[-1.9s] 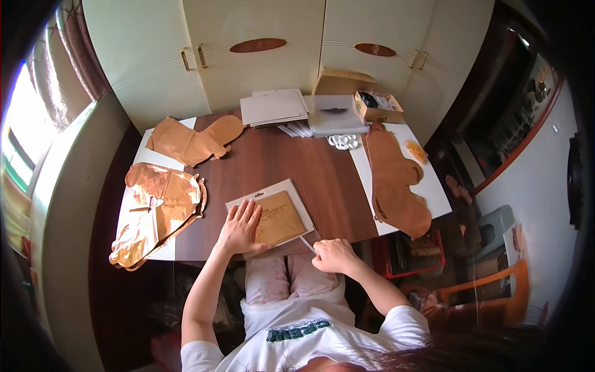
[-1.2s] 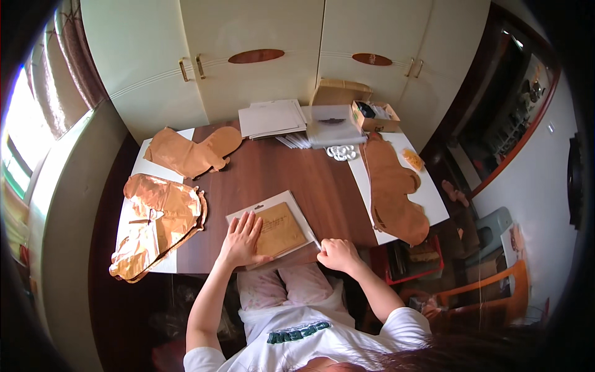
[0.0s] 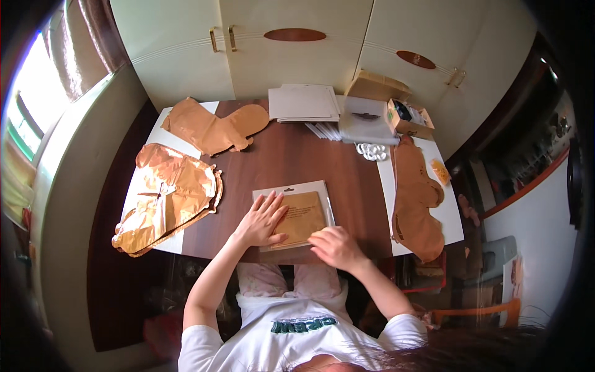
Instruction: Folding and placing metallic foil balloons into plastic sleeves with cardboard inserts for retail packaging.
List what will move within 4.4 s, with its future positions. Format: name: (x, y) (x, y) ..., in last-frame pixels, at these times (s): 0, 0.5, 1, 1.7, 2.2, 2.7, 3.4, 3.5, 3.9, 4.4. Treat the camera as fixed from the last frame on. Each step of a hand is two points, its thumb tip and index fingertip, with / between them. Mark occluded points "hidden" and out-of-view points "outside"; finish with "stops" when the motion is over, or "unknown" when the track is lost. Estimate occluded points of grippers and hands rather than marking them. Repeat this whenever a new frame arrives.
clear sleeve with card and folded balloon: (295, 217) (297, 217) (299, 218) (298, 225) stops
left hand: (287, 236)/(284, 203) (289, 235)/(287, 204) (291, 235)/(288, 203) (283, 243)/(281, 213) (268, 275)/(273, 249) (266, 270)/(270, 254) (264, 264)/(264, 261) (264, 263)/(265, 260) (263, 257)/(258, 262) (261, 250)/(255, 255)
right hand: (313, 249)/(312, 240) (266, 262)/(271, 257) (301, 256)/(305, 257) (334, 271)/(340, 257) (364, 251)/(370, 252) (337, 275)/(334, 250) (334, 257)/(337, 252) (335, 255)/(338, 253) (332, 252)/(337, 254) (334, 249)/(338, 249)

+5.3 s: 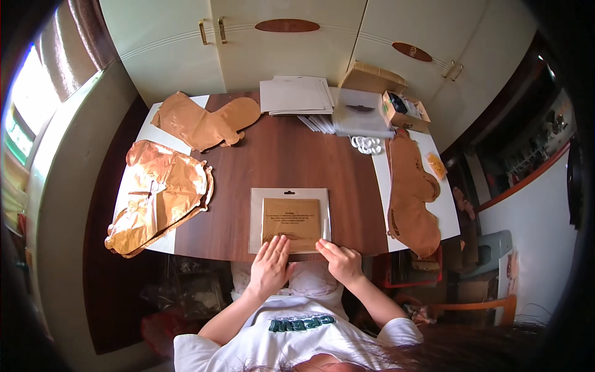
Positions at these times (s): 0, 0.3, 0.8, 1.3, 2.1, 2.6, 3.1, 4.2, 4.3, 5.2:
clear sleeve with card and folded balloon: (290, 221) (292, 222) (293, 245) (297, 232) (350, 293) (405, 293) (400, 260) hidden hidden hidden
left hand: (294, 263)/(289, 240) (256, 260)/(246, 239) (258, 266)/(257, 264) (252, 252)/(251, 252) (305, 282)/(321, 274) (308, 288)/(319, 282) (301, 287)/(308, 280) (198, 305)/(199, 306) (196, 304)/(200, 304) (147, 188)/(147, 191)
right hand: (323, 250)/(321, 245) (326, 249)/(327, 249) (331, 271)/(331, 270) (332, 272)/(335, 269) (376, 309)/(376, 304) (408, 284)/(409, 282) (395, 269)/(400, 273) (199, 206)/(195, 200) (202, 204)/(200, 200) (194, 193)/(188, 169)

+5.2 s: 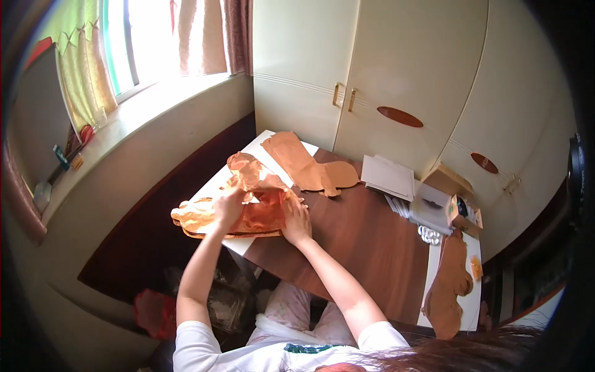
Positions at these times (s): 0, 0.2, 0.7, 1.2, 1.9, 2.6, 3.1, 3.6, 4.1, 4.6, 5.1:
copper foil letter A balloon: (249, 199) (235, 186) (242, 168) (288, 228) (342, 241) (361, 248) stops
copper foil balloon with rounded lobes: (449, 284) (449, 284) (449, 284) (449, 284) (449, 284) (450, 279) (447, 282) (444, 277) (449, 276) (492, 247) (394, 272)
left hand: (240, 194)/(238, 196) (198, 169)/(198, 168) (218, 156)/(211, 159) (334, 266)/(329, 257) (328, 267)/(332, 246) (335, 272)/(338, 249) (368, 289)/(378, 271) (416, 311)/(428, 285) (418, 311)/(424, 295) (422, 301)/(425, 289) (338, 252)/(342, 230)
right hand: (277, 219)/(284, 198) (276, 226)/(278, 213) (279, 226)/(285, 215) (343, 240)/(333, 238) (361, 246)/(377, 229) (432, 274)/(443, 266) (442, 279)/(441, 280) (454, 283)/(451, 284) (476, 283)/(473, 283) (501, 252)/(495, 252) (376, 251)/(376, 251)

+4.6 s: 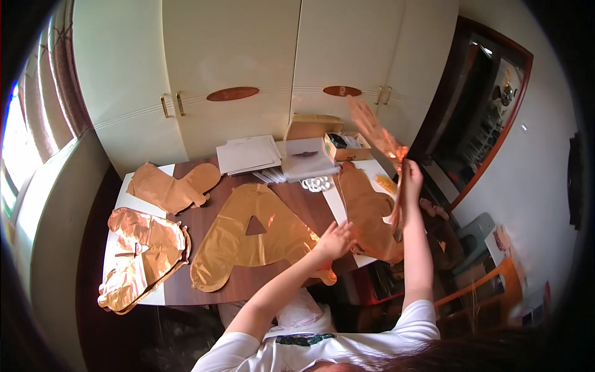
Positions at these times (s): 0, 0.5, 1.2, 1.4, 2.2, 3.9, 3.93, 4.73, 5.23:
copper foil balloon with rounded lobes: (390, 163) (302, 238) (262, 242) stops
left hand: (353, 244)/(348, 231) (245, 248)/(236, 226) (233, 216)/(226, 211) (230, 213)/(225, 212) (251, 237)/(241, 217) (238, 232)/(238, 215) (239, 232)/(239, 215) (242, 233)/(235, 216) (242, 244)/(238, 223)
right hand: (404, 162)/(399, 164) (275, 228)/(276, 229) (259, 252)/(260, 235) (280, 245)/(281, 228) (286, 245)/(287, 225) (303, 241)/(301, 229) (299, 242)/(296, 231) (293, 244)/(291, 237) (295, 244)/(293, 236)

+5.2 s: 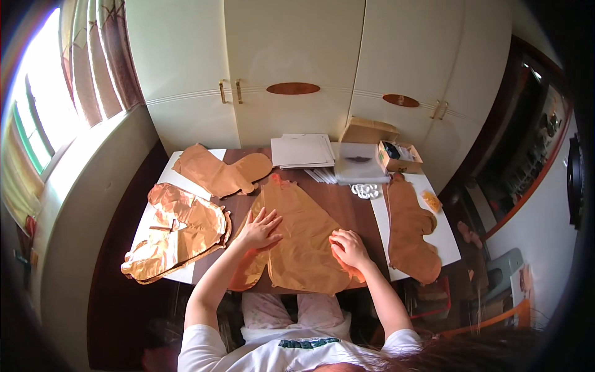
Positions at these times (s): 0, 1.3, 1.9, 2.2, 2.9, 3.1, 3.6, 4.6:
copper foil bent-shaped balloon: (220, 173) (220, 173) (218, 173) (221, 172) (221, 172) (221, 173) (211, 151) (244, 200)
left hand: (281, 237)/(280, 216) (232, 206)/(229, 190) (226, 207)/(219, 197) (232, 208)/(222, 192) (232, 208)/(222, 192) (232, 208)/(222, 194) (236, 207)/(230, 195) (245, 206)/(247, 206)
right hand: (333, 246)/(332, 238) (260, 208)/(257, 198) (232, 193)/(232, 191) (232, 186)/(236, 185) (234, 189)/(235, 187) (234, 189)/(235, 187) (227, 132)/(225, 131) (285, 236)/(277, 229)

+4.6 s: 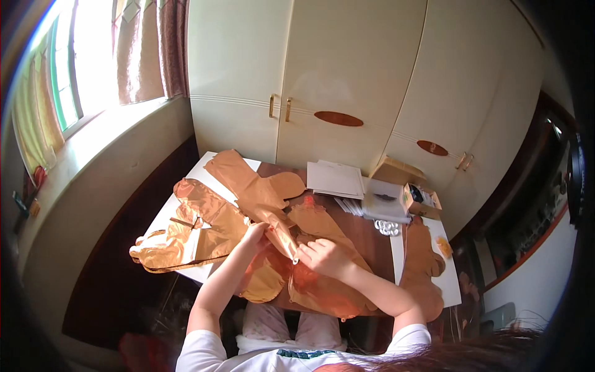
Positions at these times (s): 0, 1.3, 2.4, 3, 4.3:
copper foil bent-shaped balloon: (271, 216) (314, 259) (314, 260) stops
left hand: (269, 222)/(270, 221) (295, 240)/(294, 231) (286, 241)/(291, 228) unknown
right hand: (308, 257)/(302, 249) (335, 256)/(334, 246) (336, 257)/(332, 247) (336, 257)/(332, 246) (334, 254)/(334, 242)

